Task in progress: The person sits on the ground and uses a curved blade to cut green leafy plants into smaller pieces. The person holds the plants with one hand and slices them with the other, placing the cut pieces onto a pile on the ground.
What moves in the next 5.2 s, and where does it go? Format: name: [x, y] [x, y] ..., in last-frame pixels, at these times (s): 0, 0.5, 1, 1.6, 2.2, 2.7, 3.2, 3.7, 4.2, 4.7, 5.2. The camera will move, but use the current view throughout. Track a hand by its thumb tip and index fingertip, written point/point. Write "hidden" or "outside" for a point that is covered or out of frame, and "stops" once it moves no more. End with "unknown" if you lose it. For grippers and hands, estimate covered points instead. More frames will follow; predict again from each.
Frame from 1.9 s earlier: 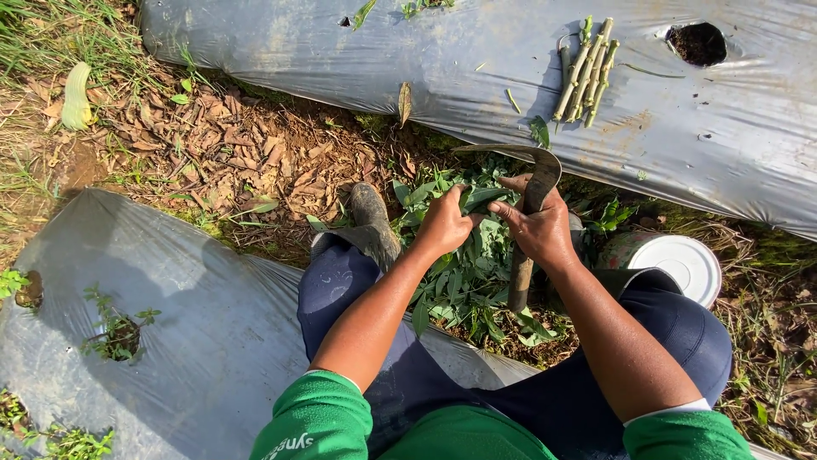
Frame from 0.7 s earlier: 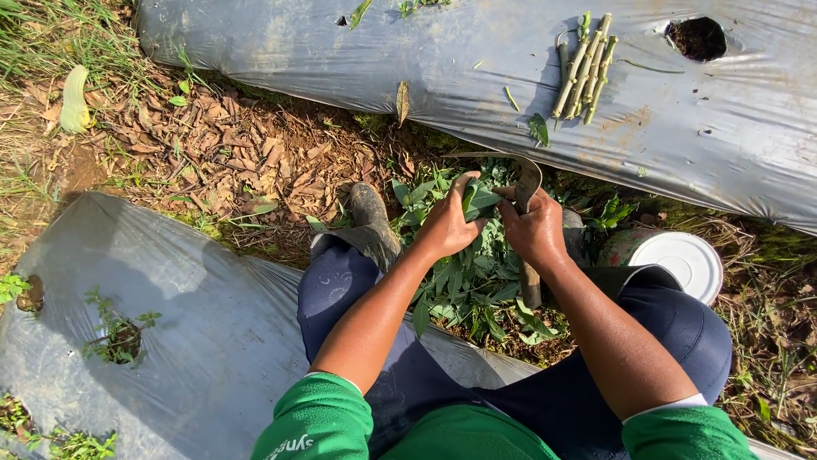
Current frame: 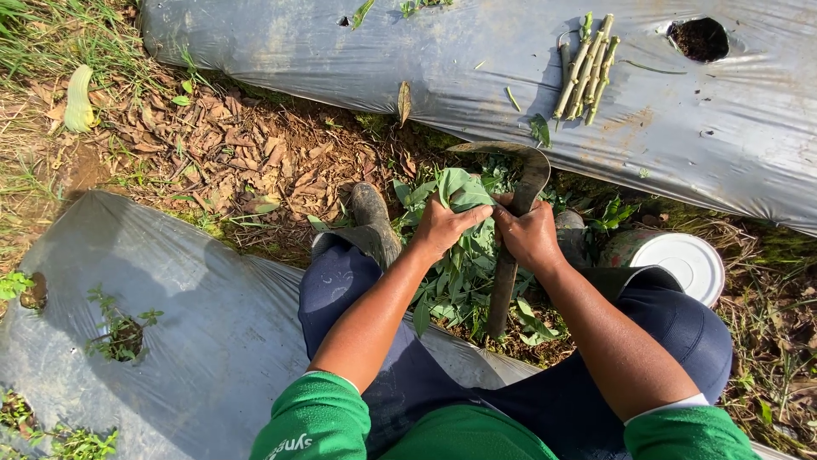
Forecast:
curved sickle with wooden handle: [525, 199] [525, 202] [532, 196] [531, 201] [518, 207] [508, 212] [498, 216] [506, 212] [511, 210] [514, 211] [507, 212]
bunch of green leaves: [466, 195] [468, 199] [480, 209] [473, 197] [471, 203] [464, 203] [460, 201] [472, 209] [474, 214] stops
left hand: [490, 209]/[477, 181] [490, 214]/[475, 210] [484, 230]/[481, 193] [468, 212]/[456, 182] [493, 233]/[471, 179] [486, 216]/[466, 179] [484, 211]/[462, 184] [476, 227]/[475, 190] [481, 246]/[487, 202] [490, 245]/[487, 224] [477, 218]/[469, 210]
right hand: [495, 208]/[491, 203] [494, 209]/[495, 181] [511, 212]/[500, 194] [503, 208]/[496, 184] [491, 212]/[487, 209] [479, 212]/[481, 228] [478, 221]/[477, 239] [469, 228]/[482, 208] [473, 225]/[480, 216] [479, 226]/[487, 210] [469, 223]/[485, 206]

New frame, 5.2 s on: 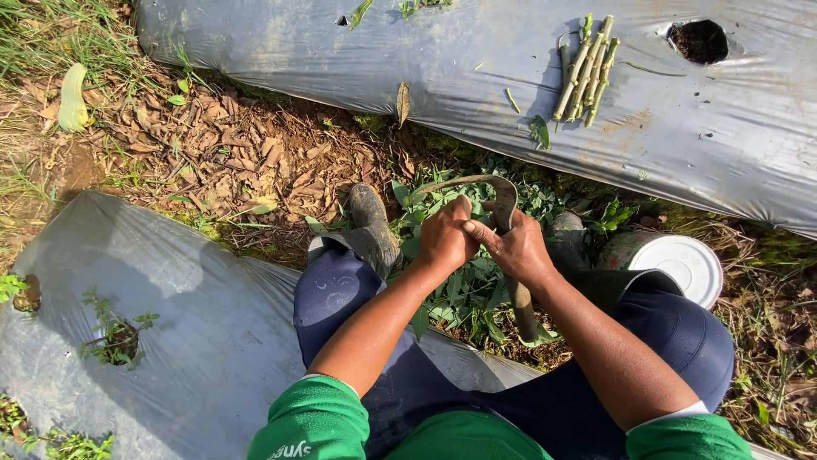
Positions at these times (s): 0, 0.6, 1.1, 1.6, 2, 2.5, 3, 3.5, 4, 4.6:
curved sickle with wooden handle: [504, 217] [507, 216] [503, 222] [515, 216] [502, 233] [498, 234] [495, 223] [509, 215] [496, 235] [491, 236]
bunch of green leaves: [470, 224] [473, 230] [473, 234] [464, 239] [462, 246] [464, 248] [465, 243] [464, 240] [464, 244] [466, 247]
left hand: [473, 222]/[466, 215] [476, 249]/[487, 216] [479, 253]/[481, 249] [478, 233]/[477, 238] [472, 228]/[473, 226] [472, 230]/[472, 228] [474, 224]/[470, 225] [473, 223]/[461, 219] [469, 221]/[470, 216] [471, 227]/[472, 220]
right hand: [467, 228]/[482, 211] [476, 232]/[476, 224] [465, 247]/[476, 214] [488, 220]/[487, 208] [501, 241]/[519, 242] [508, 242]/[519, 241] [501, 238]/[513, 234] [495, 221]/[513, 232] [499, 249]/[513, 247] [494, 251]/[509, 241]

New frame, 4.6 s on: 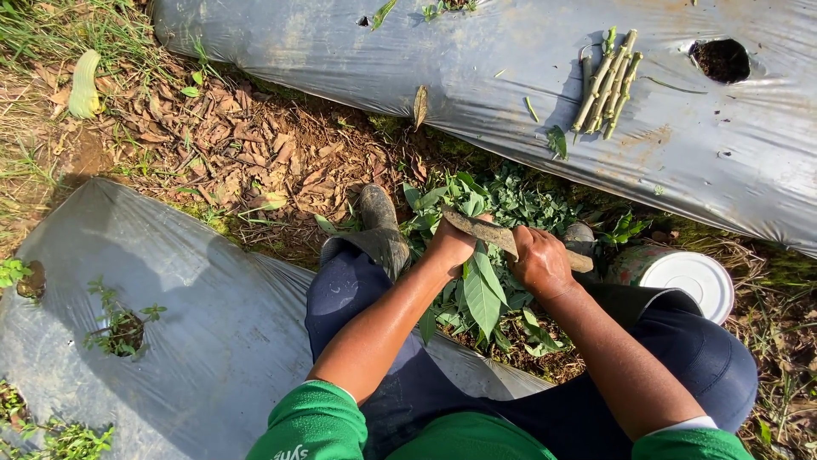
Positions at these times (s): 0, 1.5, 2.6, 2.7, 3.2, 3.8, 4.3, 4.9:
curved sickle with wooden handle: [504, 239] [519, 207] [518, 221] [519, 220] [502, 236] stops
left hand: [484, 229]/[486, 222] [489, 234]/[486, 233] [484, 226]/[481, 203] [484, 225]/[475, 202] [484, 212]/[484, 218] stops
right hand: [506, 254]/[522, 244] [517, 222]/[530, 229] [501, 229]/[516, 239] [503, 228]/[518, 240] [504, 246]/[518, 247] [504, 251]/[519, 238] [500, 249]/[519, 237] [506, 247]/[521, 244]

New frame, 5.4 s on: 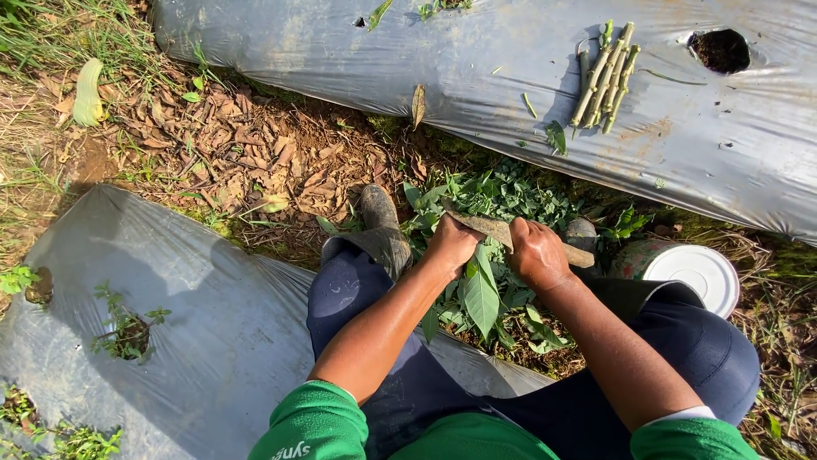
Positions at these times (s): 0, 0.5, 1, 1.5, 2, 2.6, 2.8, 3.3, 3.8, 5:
curved sickle with wooden handle: [502, 233] [505, 234] [520, 206] [536, 212] [520, 215] [522, 215] [531, 210] [518, 224] [544, 215] [504, 232]
bunch of green leaves: [479, 248] [471, 247] [484, 247] [478, 242] [485, 241] [489, 232] [491, 230] [488, 243] [468, 228] [471, 238]
left hand: [481, 229]/[484, 226] [477, 224]/[479, 221] [493, 245]/[489, 246] [485, 229]/[469, 235] [481, 254]/[472, 255] [489, 233]/[485, 196] [494, 242]/[487, 201] [503, 270]/[509, 241] [483, 227]/[476, 232] [485, 218]/[482, 224]
right hand: [503, 246]/[519, 235] [507, 248]/[525, 240] [525, 233]/[537, 228] [490, 226]/[505, 214] [482, 248]/[511, 236] [482, 231]/[504, 240] [490, 221]/[505, 244] [494, 247]/[503, 257] [519, 212]/[517, 204] [507, 247]/[523, 239]

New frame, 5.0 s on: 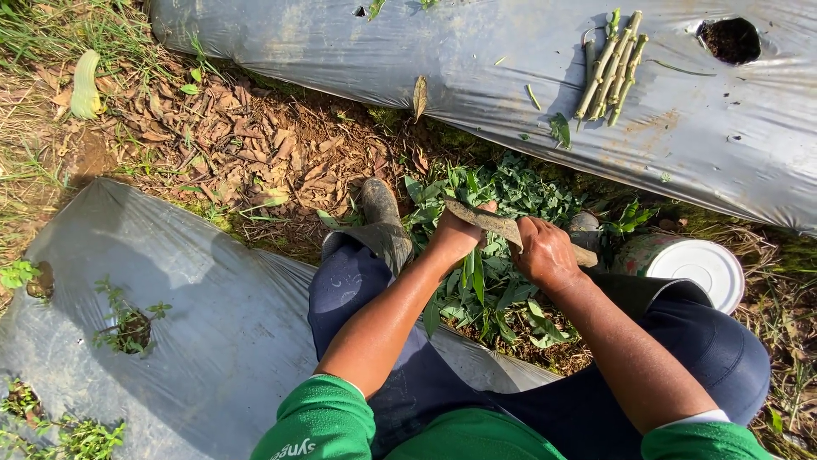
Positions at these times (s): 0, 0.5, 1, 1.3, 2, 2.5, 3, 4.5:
curved sickle with wooden handle: [507, 229] [500, 226] [503, 223] [501, 221] [531, 208] [525, 213] [527, 212] [512, 230]
bunch of green leaves: [474, 235] [477, 237] [475, 236] [476, 237] [491, 220] [491, 228] [488, 236] [482, 244]
left hand: [488, 215]/[485, 221] [492, 221]/[491, 228] [487, 219]/[489, 229] [490, 214]/[492, 234] [488, 234]/[480, 206] [491, 244]/[486, 211] [498, 253]/[493, 245] [481, 225]/[484, 229]
right hand: [510, 244]/[526, 236] [504, 242]/[518, 234] [507, 239]/[522, 233] [504, 233]/[519, 233] [483, 239]/[502, 201] [485, 239]/[496, 224] [493, 233]/[505, 225] [510, 241]/[528, 237]

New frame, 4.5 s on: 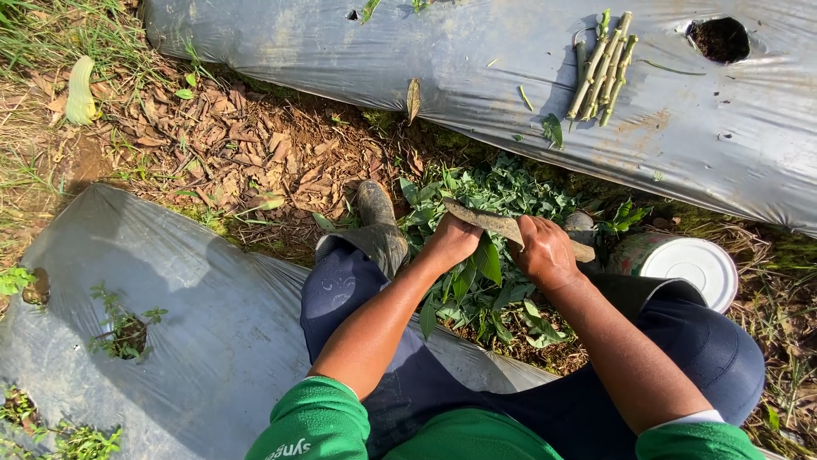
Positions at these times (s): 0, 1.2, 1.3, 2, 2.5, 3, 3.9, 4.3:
curved sickle with wooden handle: [508, 229] [505, 222] [506, 222] [506, 219] [543, 204] [518, 209] [527, 210] [514, 225]
bunch of green leaves: [479, 243] [480, 241] [479, 241] [482, 239] [485, 234] [479, 221] [477, 219] [468, 231]
left hand: [478, 224]/[480, 228] [482, 220]/[478, 234] [484, 219]/[482, 232] [489, 218]/[485, 235] [493, 228]/[473, 244] [477, 233]/[471, 231] [486, 224]/[480, 235] [482, 202]/[481, 218]
right hand: [507, 239]/[524, 235] [507, 239]/[521, 232] [506, 240]/[521, 233] [505, 236]/[520, 232] [518, 202]/[529, 224] [477, 226]/[503, 232] [507, 217]/[507, 199] [509, 233]/[527, 237]

